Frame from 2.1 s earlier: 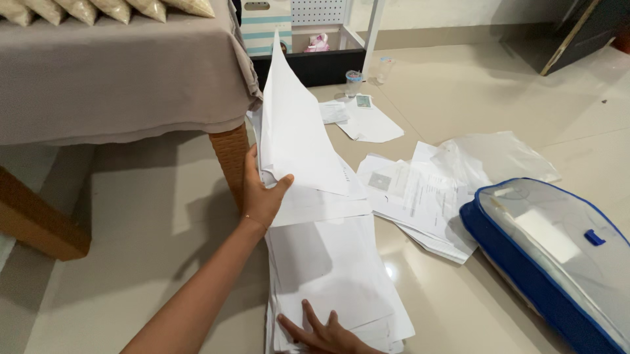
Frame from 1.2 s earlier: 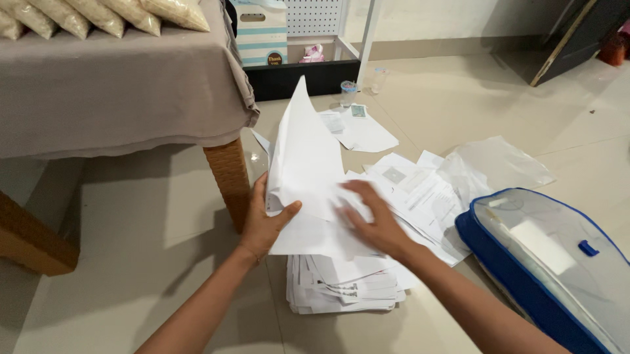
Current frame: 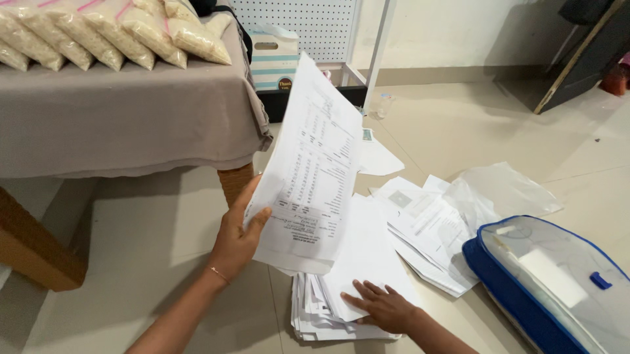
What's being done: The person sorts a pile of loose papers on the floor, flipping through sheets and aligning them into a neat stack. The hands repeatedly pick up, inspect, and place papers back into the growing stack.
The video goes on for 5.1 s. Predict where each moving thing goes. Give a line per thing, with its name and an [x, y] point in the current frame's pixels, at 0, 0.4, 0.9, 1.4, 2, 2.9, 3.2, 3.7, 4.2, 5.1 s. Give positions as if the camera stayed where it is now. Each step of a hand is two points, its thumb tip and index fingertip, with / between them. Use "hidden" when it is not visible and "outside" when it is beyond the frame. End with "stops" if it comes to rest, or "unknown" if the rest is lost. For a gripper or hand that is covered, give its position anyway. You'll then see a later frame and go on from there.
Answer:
sheaf of white papers: [310, 172] [326, 211] [344, 205] [334, 274] [329, 276] [338, 280] [339, 280] [337, 276] [317, 282] [298, 301]
printed sheet with a table: [313, 172] [327, 211] [345, 211] [337, 277] [334, 279] [344, 286] [346, 286] [351, 282] [343, 274] [366, 262]
left hand: [269, 209]/[262, 175] [279, 204]/[307, 177] [287, 166]/[234, 135] [303, 277]/[293, 268] [296, 274]/[306, 280] [306, 271]/[312, 281] [315, 288]/[312, 273] [316, 293]/[313, 270] [315, 294]/[308, 270] [269, 306]/[266, 281]
right hand: [361, 323]/[347, 294] [360, 205]/[380, 164] [387, 181]/[386, 175] [359, 265]/[377, 236] [303, 333]/[327, 289] [311, 320]/[329, 285] [321, 311]/[333, 282] [326, 306]/[332, 276] [344, 287]/[343, 272] [348, 273]/[357, 260]

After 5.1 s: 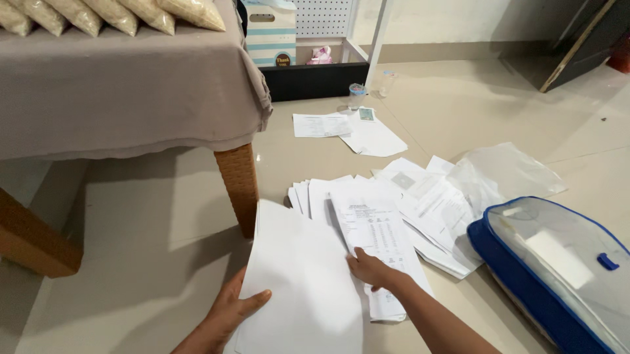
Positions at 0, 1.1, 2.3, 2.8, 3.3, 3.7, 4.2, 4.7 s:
sheaf of white papers: [300, 285] [325, 252] [300, 192] [305, 191] [304, 195] [314, 210] [322, 194] [318, 189]
printed sheet with a table: [374, 246] [425, 241] [425, 241] [425, 241] [425, 241] [425, 241] [425, 241] hidden
white sheet with red stripe: hidden hidden [317, 202] [324, 201] [333, 201] [344, 245] [410, 173] [395, 260]
plain white sheet: [300, 285] [345, 257] [456, 164] [367, 289] [367, 289] [367, 289] [367, 289] hidden
left hand: [270, 292]/[267, 265] [328, 238]/[333, 233] [288, 218]/[282, 188] [288, 218]/[281, 192] [269, 196]/[285, 196] [314, 211]/[319, 206] [286, 200]/[293, 193] [274, 192]/[282, 187]
right hand: [351, 255]/[359, 242] [344, 242]/[339, 246] [442, 188]/[434, 170] [364, 222]/[354, 225] [360, 211]/[373, 202] [334, 268]/[338, 214] [437, 196]/[436, 187] [365, 298]/[359, 270]

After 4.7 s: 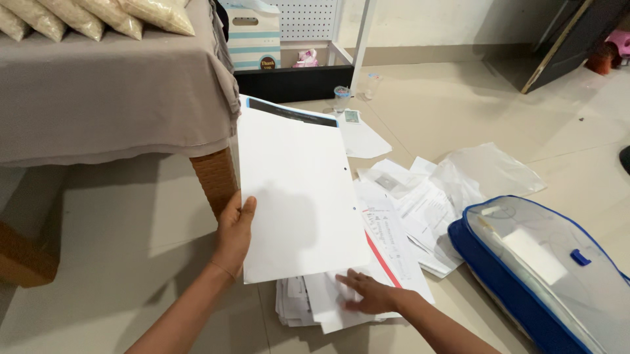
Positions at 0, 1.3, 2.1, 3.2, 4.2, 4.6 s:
sheaf of white papers: [298, 192] [324, 253] hidden hidden hidden hidden
thick stack of white papers: [340, 293] [326, 244] [323, 246] [326, 177] [334, 184] [331, 191]
left hand: [253, 196]/[263, 191] [302, 251]/[263, 239] [306, 251]/[281, 248] [307, 209]/[294, 205] [309, 152]/[268, 131] [310, 197]/[291, 190]
right hand: [350, 299]/[344, 272] [374, 242]/[391, 231] [356, 239]/[367, 255] [368, 190]/[371, 176] [374, 170]/[380, 150] [373, 182]/[369, 175]

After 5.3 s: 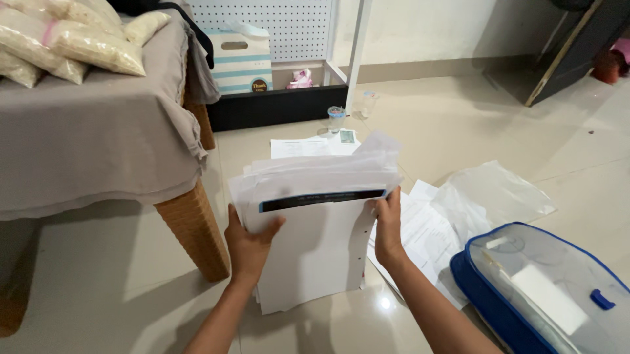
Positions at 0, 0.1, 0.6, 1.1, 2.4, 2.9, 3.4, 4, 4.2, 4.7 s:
thick stack of white papers: [313, 231] [314, 231] [314, 232] [315, 244] [293, 254] stops
loose pile of documents: [423, 238] [423, 238] [423, 238] [423, 238] [403, 233] stops
left hand: [283, 217]/[258, 204] [288, 239]/[260, 225] [280, 187]/[256, 182] [293, 248]/[268, 236] [310, 279]/[287, 244] [324, 285]/[298, 250] stops
right hand: [376, 202]/[377, 184] [375, 203]/[372, 191] [378, 181]/[377, 165] [361, 206]/[367, 187] [381, 261]/[396, 238] [396, 260]/[401, 239] [400, 259]/[400, 241] [401, 257]/[398, 250] stops

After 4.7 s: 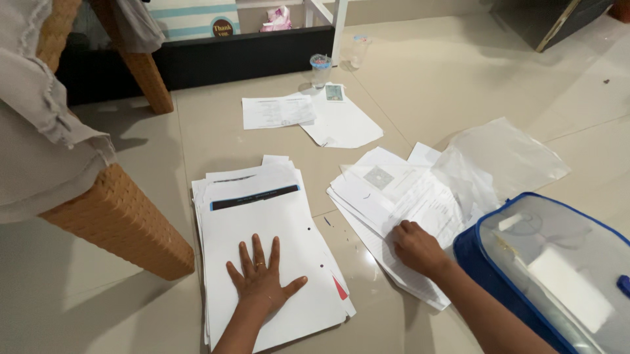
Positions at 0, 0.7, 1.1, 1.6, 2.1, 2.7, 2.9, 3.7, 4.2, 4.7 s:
loose pile of documents: [399, 216] [401, 214] [405, 211] [391, 232] [390, 238] [389, 247] stops
clear plastic sleeve: [407, 195] [407, 195] [413, 191] [392, 209] [393, 214] [386, 211] [378, 208] [444, 151] [410, 144] [410, 144]
bunch of papers with QR code: hidden hidden hidden hidden hidden [375, 228] [375, 228] [375, 228] [374, 226] [374, 211]
left hand: [306, 282]/[276, 239] [306, 280]/[276, 238] [307, 280]/[276, 238] [309, 281]/[278, 238] [314, 279]/[286, 238] [305, 285]/[280, 239] [300, 287]/[278, 231] stops
right hand: [397, 245]/[397, 235] [375, 257]/[396, 220] [396, 233]/[395, 205] [367, 247]/[367, 224] [365, 270]/[369, 238] [398, 203]/[402, 178] [379, 205]/[382, 175] [405, 188]/[403, 166] [387, 204]/[401, 186] [401, 165]/[405, 165]

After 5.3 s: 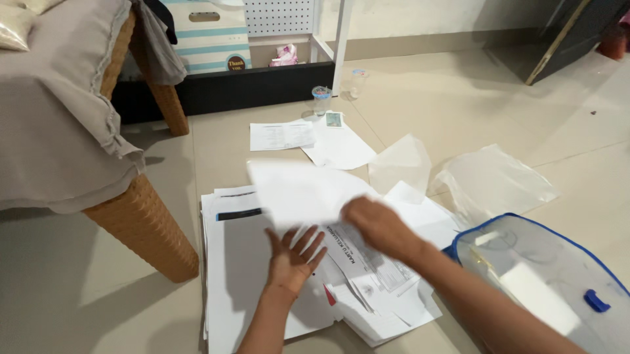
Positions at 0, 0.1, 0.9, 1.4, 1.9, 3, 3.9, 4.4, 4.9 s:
bunch of papers with QR code: [315, 195] [319, 227] [356, 240] [362, 241] [355, 243] [347, 255] stops
white sheet with QR code: hidden hidden [359, 242] [363, 240] [376, 231] [252, 263] stops
left hand: [269, 231]/[297, 229] [261, 239]/[289, 241] [348, 290]/[346, 287] [366, 290]/[362, 301] [355, 279]/[363, 283] [240, 272]/[222, 253] [290, 299]/[269, 267] stops
right hand: [357, 218]/[345, 216] [365, 252]/[345, 248] [404, 249]/[403, 259] [406, 257]/[416, 254] [427, 239]/[417, 229] [316, 272]/[314, 257] [341, 295]/[341, 265] [341, 290]/[343, 266] [367, 236]/[369, 240]

